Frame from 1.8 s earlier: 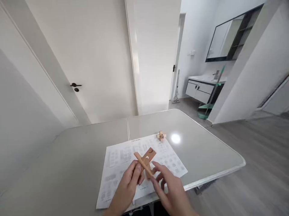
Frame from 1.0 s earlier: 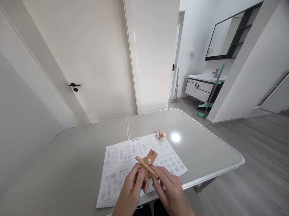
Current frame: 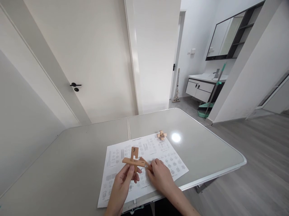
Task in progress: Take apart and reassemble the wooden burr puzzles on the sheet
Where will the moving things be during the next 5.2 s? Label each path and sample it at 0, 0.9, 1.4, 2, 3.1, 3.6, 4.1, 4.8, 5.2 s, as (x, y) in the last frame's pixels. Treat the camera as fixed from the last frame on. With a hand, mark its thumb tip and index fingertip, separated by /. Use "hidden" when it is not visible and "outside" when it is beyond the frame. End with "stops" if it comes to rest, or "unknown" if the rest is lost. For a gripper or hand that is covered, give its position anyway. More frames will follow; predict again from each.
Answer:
dark wooden puzzle slat with open notch: (135, 155) (136, 156) (143, 161) (145, 168) (167, 146) stops
dark wooden puzzle crosspiece: (134, 162) (130, 163) (148, 171) (149, 170) (164, 141) stops
dark wooden puzzle slat with slot: (146, 164) (144, 167) (139, 171) (140, 169) (167, 141) stops
left hand: (136, 165)/(140, 171) (134, 167)/(140, 175) (142, 174)/(146, 187) (145, 177)/(151, 186) (119, 148)/(121, 150) (112, 137)/(114, 139) (113, 138)/(114, 141) stops
right hand: (150, 169)/(150, 171) (154, 164)/(147, 164) (153, 166)/(146, 166) (152, 165)/(147, 167) (175, 152)/(176, 152) (171, 155)/(171, 159) (170, 154)/(171, 160) stops

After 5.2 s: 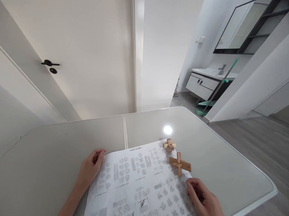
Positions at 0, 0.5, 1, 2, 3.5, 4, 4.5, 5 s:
light notched wooden puzzle bar: (169, 145) (169, 145) (169, 145) (169, 145) (144, 151) stops
left hand: (105, 152)/(105, 154) (108, 156)/(108, 157) (110, 160)/(111, 160) (107, 158)/(109, 159) (143, 153)/(147, 146) (144, 160)/(145, 147) (143, 161)/(143, 147) (146, 159)/(141, 145)
right hand: (187, 184)/(186, 187) (189, 184)/(188, 187) (155, 174)/(152, 172) (170, 145)/(168, 153) (146, 157)/(145, 169) (147, 160)/(142, 167) (145, 161)/(141, 167) (145, 156)/(142, 154)

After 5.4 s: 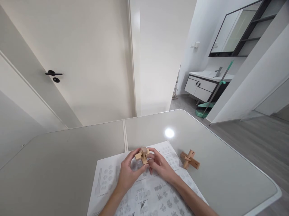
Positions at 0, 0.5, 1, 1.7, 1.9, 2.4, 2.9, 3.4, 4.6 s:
light notched wooden puzzle bar: (144, 158) (144, 163) (116, 163) (112, 164) (111, 164) (111, 164) (111, 164) (111, 164) (101, 181)
light notched wooden puzzle bar: (139, 156) (145, 153) (145, 156) (141, 161) (135, 171) (134, 169) (134, 167) (112, 155) (112, 169)
light notched wooden puzzle bar: (144, 151) (150, 149) (148, 150) (145, 154) (141, 164) (141, 164) (137, 168) (142, 159) (118, 163)
left hand: (146, 164)/(141, 149) (146, 167)/(145, 153) (118, 166)/(117, 154) (128, 169)/(130, 164) (136, 174)/(138, 173) (134, 172)/(137, 173) (133, 173)/(135, 178) (113, 161)/(111, 165) (115, 180)/(109, 160)
right hand: (147, 159)/(144, 152) (151, 151)/(148, 152) (149, 152)/(148, 155) (147, 157)/(145, 158) (141, 167)/(139, 165) (141, 170)/(137, 166) (139, 174)/(136, 159) (142, 164)/(142, 165) (117, 166)/(118, 168)

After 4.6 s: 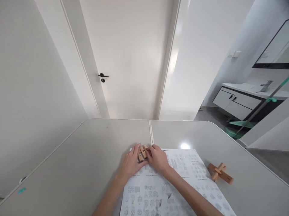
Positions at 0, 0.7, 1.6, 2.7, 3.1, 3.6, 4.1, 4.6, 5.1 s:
dark wooden puzzle slat with open notch: (219, 172) hidden (217, 168) (167, 166) (166, 163) (165, 164) (164, 169) (163, 167) (165, 170)
dark wooden puzzle crosspiece: (218, 171) hidden (218, 167) (167, 166) (165, 162) (166, 164) (165, 169) (167, 166) (167, 168)
dark wooden puzzle slat with slot: (224, 176) (224, 176) (214, 165) (165, 162) (164, 160) (162, 161) (160, 166) (161, 164) (163, 166)
light notched wooden puzzle bar: (146, 151) (141, 156) (144, 151) stops
left hand: (146, 161)/(142, 145) (144, 161)/(142, 149) (152, 166)/(147, 173) (162, 165)/(163, 159) (162, 164)/(162, 158) (170, 180)/(161, 150) (172, 187)/(165, 154) (169, 179)/(163, 152) (171, 183)/(166, 155)
right hand: (148, 151)/(147, 153) (202, 158)/(199, 157) (222, 167)/(230, 182) (172, 157)/(172, 165) (172, 157)/(170, 160) (172, 158)/(170, 162) (171, 164)/(169, 166) (174, 166)/(170, 159) (172, 166)/(169, 166)

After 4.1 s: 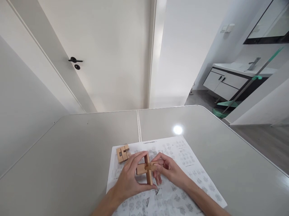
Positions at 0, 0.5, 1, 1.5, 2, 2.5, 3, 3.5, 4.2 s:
dark wooden puzzle slat with open notch: (149, 169) (147, 167) (149, 169) (147, 169) (146, 166) (144, 163) (142, 161) (146, 167) (144, 161)
dark wooden puzzle crosspiece: (150, 167) (152, 163) (153, 166) (151, 169) (150, 168) (146, 164) (142, 161) (146, 169) (146, 173)
dark wooden puzzle slat with slot: (143, 169) (143, 167) (146, 168) (145, 171) (146, 171) (157, 159) (156, 162) (157, 158) (157, 158)
left hand: (157, 190)/(148, 153) (153, 180)/(146, 151) (156, 185)/(149, 154) (153, 184)/(149, 154) (151, 177)/(148, 153) (146, 169)/(144, 150) (147, 171)/(139, 147) (153, 181)/(147, 153) (149, 175)/(149, 156)
right hand: (155, 164)/(153, 166) (158, 167)/(154, 159) (157, 166)/(153, 166) (156, 170)/(152, 171) (154, 176)/(151, 159) (157, 168)/(158, 147) (157, 169)/(153, 151) (156, 170)/(152, 169) (155, 173)/(151, 173)

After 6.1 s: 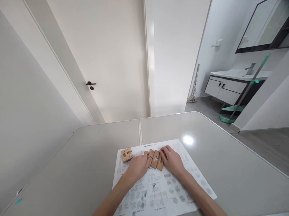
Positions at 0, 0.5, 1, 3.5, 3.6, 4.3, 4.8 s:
dark wooden puzzle slat with open notch: (150, 157) (157, 161) hidden (126, 156) stops
dark wooden puzzle crosspiece: (155, 159) (158, 161) hidden (131, 153) stops
dark wooden puzzle slat with slot: (161, 161) (162, 161) (150, 152) (135, 151) stops
light notched wooden puzzle bar: (124, 156) (124, 156) (124, 156) (150, 186) (156, 187) (149, 174) (146, 177)
light notched wooden puzzle bar: (127, 155) (127, 155) (127, 155) (154, 182) (161, 184) hidden hidden
light notched wooden puzzle bar: (130, 153) (130, 153) (130, 153) (159, 180) (166, 181) (168, 175) (171, 178)
left hand: (149, 158)/(149, 158) (166, 177)/(164, 155) (156, 159)/(157, 150) (165, 194)/(155, 164) (173, 197)/(163, 164) (145, 169)/(155, 174) (147, 174)/(149, 167)
right hand: (161, 151)/(160, 154) (165, 149)/(161, 151) (165, 149)/(163, 149) (171, 176)/(163, 176) (166, 177)/(160, 178) (168, 177)/(164, 174) (175, 173)/(169, 172)

